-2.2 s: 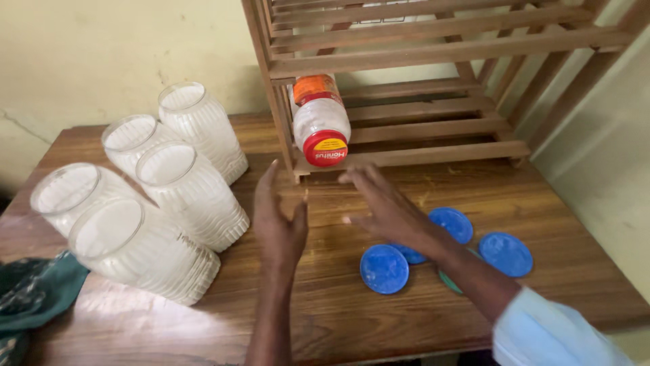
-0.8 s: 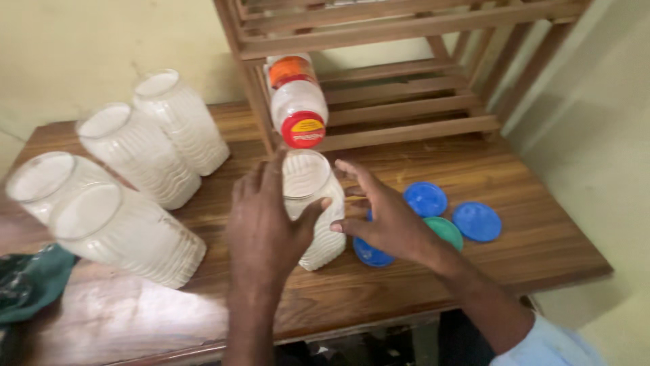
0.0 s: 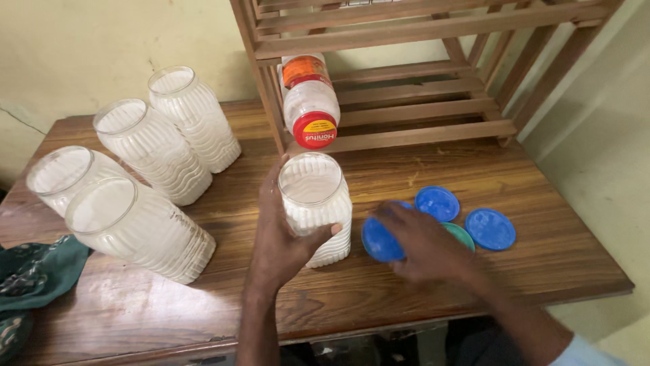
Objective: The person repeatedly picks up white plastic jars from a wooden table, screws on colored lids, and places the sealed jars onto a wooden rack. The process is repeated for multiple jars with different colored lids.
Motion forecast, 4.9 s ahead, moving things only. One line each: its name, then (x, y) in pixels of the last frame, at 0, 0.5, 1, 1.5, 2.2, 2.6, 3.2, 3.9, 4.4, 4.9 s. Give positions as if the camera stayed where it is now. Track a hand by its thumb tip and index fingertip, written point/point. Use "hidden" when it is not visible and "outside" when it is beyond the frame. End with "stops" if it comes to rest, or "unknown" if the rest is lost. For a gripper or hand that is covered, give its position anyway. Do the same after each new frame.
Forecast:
ribbed white plastic jar: (318, 210) (316, 212) (319, 217) (318, 215) (322, 220) (324, 218) (324, 219) (324, 217) (329, 213) (332, 212)
blue labelled lid: (384, 238) (338, 175) (312, 179) (306, 179) (308, 182) (305, 180) (310, 181) (307, 179) (316, 177) (317, 174)
right hand: (391, 266)/(369, 212) (334, 187)/(313, 134) (314, 193)/(294, 156) (302, 195)/(291, 165) (315, 210)/(286, 160) (309, 218)/(275, 160) (318, 215)/(286, 160) (312, 214)/(288, 159) (344, 195)/(281, 162) (327, 207)/(293, 151)

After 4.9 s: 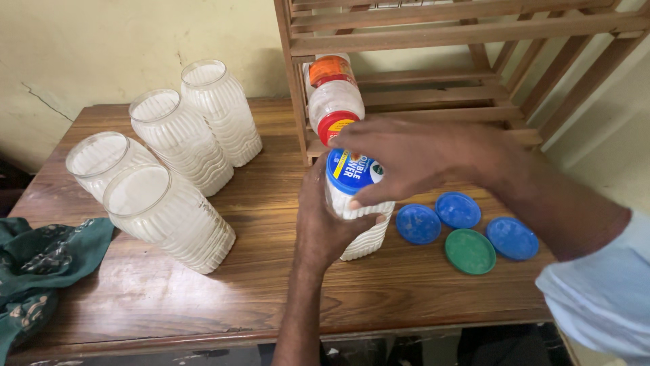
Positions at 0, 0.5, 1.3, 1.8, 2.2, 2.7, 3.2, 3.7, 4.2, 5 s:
ribbed white plastic jar: (362, 209) (364, 208) (364, 209) (368, 208) (368, 208) (366, 209) (367, 207) (368, 208) (369, 213) (406, 87)
blue labelled lid: (356, 170) (359, 166) (361, 166) (366, 169) (363, 166) (366, 166) (366, 165) (366, 166) (368, 178) (416, 120)
left hand: (380, 221)/(327, 153) (385, 217)/(330, 153) (386, 219)/(333, 152) (386, 220)/(334, 151) (388, 219)/(333, 153) (389, 219)/(333, 154) (388, 218)/(332, 152) (389, 218)/(334, 152) (395, 229)/(350, 154) (403, 146)/(387, 103)
right hand: (362, 204)/(331, 146) (366, 196)/(341, 145) (361, 203)/(358, 146) (393, 196)/(333, 154) (359, 203)/(348, 146) (373, 197)/(352, 147) (369, 196)/(356, 136) (371, 200)/(359, 139) (371, 213)/(363, 138) (409, 142)/(426, 88)

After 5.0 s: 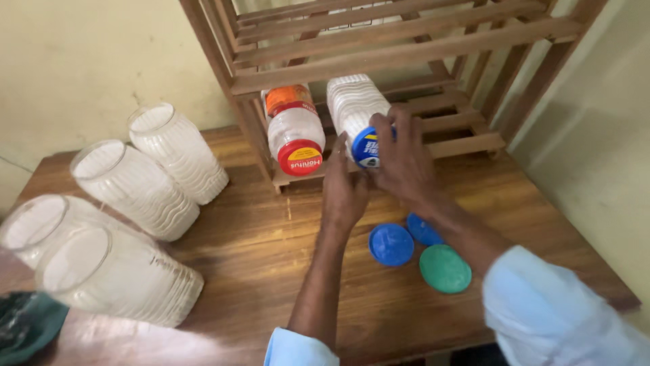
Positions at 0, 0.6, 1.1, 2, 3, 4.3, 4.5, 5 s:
ribbed white plastic jar: (360, 114) (339, 112) (336, 118) stops
ribbed white plastic jar: (120, 277) (120, 277) (120, 277) (120, 277) (312, 236) (338, 234) stops
blue labelled lid: (372, 147) (348, 150) stops
blue labelled lid: (391, 244) (391, 244) (391, 244) (391, 244) (391, 244) (333, 204) (327, 205) (329, 208)
left hand: (363, 173)/(341, 133) (349, 177)/(329, 144) (347, 186)/(323, 150) (240, 282)/(209, 259) (328, 266)/(271, 225) (355, 263)/(304, 214) stops
right hand: (369, 169)/(374, 118) (352, 157)/(350, 129) (354, 180)/(356, 136) (323, 284)/(319, 229) (349, 269)/(343, 225) (336, 241)/(307, 181) (334, 241)/(304, 186) (347, 235)/(294, 196)

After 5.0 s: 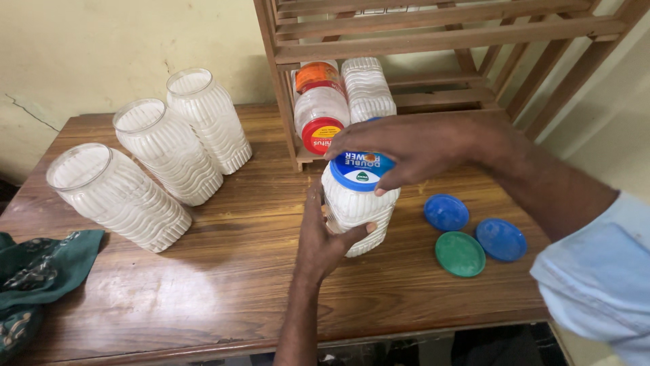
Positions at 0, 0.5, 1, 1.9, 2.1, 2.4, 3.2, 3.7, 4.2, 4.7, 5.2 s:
ribbed white plastic jar: (360, 202) (360, 202) (361, 203) (360, 202) (359, 202) (359, 202) (360, 202) (393, 199) (476, 141) (426, 93) (412, 91)
blue labelled lid: (362, 167) (359, 166) (362, 165) (359, 164) (359, 165) (358, 163) (363, 164) (423, 186) (520, 157) (435, 127) (419, 124)
left hand: (375, 226)/(331, 174) (375, 225)/(336, 175) (375, 225)/(329, 173) (375, 225)/(330, 174) (375, 225)/(329, 175) (374, 225)/(329, 176) (375, 225)/(332, 175) (405, 237)/(365, 171) (473, 187)/(446, 135) (440, 142)/(417, 118) (429, 142)/(405, 118)
right hand: (377, 193)/(329, 153) (348, 189)/(353, 145) (377, 189)/(325, 153) (353, 197)/(350, 147) (351, 204)/(337, 142) (359, 192)/(349, 141) (360, 200)/(350, 137) (414, 224)/(411, 145) (491, 189)/(544, 120) (435, 131)/(449, 99) (425, 124)/(431, 99)

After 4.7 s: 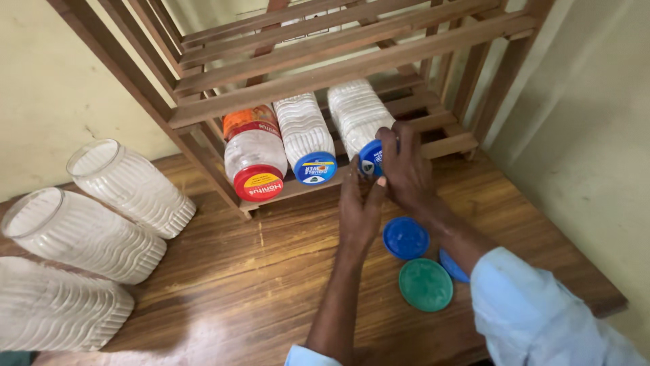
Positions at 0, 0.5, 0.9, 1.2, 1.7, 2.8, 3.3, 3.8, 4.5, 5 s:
ribbed white plastic jar: (363, 122) (349, 119) stops
ribbed white plastic jar: (56, 307) (56, 307) (56, 307) (56, 307) (56, 307) (228, 269) (324, 238) (321, 242) (327, 241) (329, 240)
blue labelled lid: (377, 159) (360, 154) (357, 154) (355, 164) stops
green labelled lid: (425, 285) (425, 285) (425, 285) (425, 285) (425, 285) (425, 285) (425, 285) (418, 290) (390, 284) (321, 310)
left hand: (383, 179)/(355, 154) (373, 177)/(345, 153) (373, 178)/(341, 152) (368, 189)/(343, 164) (211, 283)/(175, 263) (230, 310)/(149, 286) (350, 280)/(282, 235) (346, 287)/(276, 236) stops
right hand: (376, 165)/(382, 132) (366, 156)/(366, 131) (365, 169)/(363, 133) (365, 181)/(366, 139) (231, 278)/(219, 238) (241, 313)/(238, 266) (414, 288)/(417, 242) (419, 318)/(418, 253) (398, 311)/(382, 232) (363, 224)/(350, 180)

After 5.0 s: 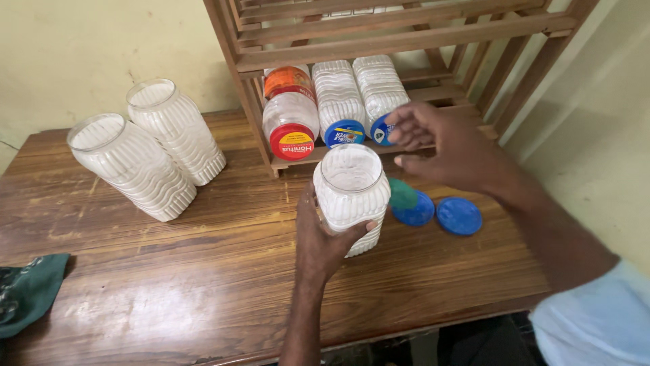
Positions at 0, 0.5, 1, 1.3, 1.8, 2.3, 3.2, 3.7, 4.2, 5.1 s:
ribbed white plastic jar: (352, 199) (348, 197) (326, 199) (331, 200) (336, 201) (339, 205) stops
green labelled lid: (402, 194) (402, 194) (374, 182) (381, 175) (282, 192) (246, 210) (246, 215) (250, 211) (286, 193) (380, 167)
left hand: (374, 225)/(321, 177) (371, 223)/(320, 172) (352, 221)/(303, 171) (356, 223)/(304, 172) (355, 225)/(308, 176) (355, 227)/(311, 178) (356, 228)/(309, 180) (355, 227)/(305, 179) (357, 222)/(310, 176) (355, 237)/(298, 188)
right hand: (401, 168)/(393, 130) (390, 211)/(384, 182) (367, 211)/(365, 173) (381, 210)/(378, 155) (342, 191)/(310, 138) (327, 205)/(306, 155) (335, 206)/(299, 154) (328, 207)/(305, 152) (322, 204)/(309, 147) (337, 214)/(324, 148)

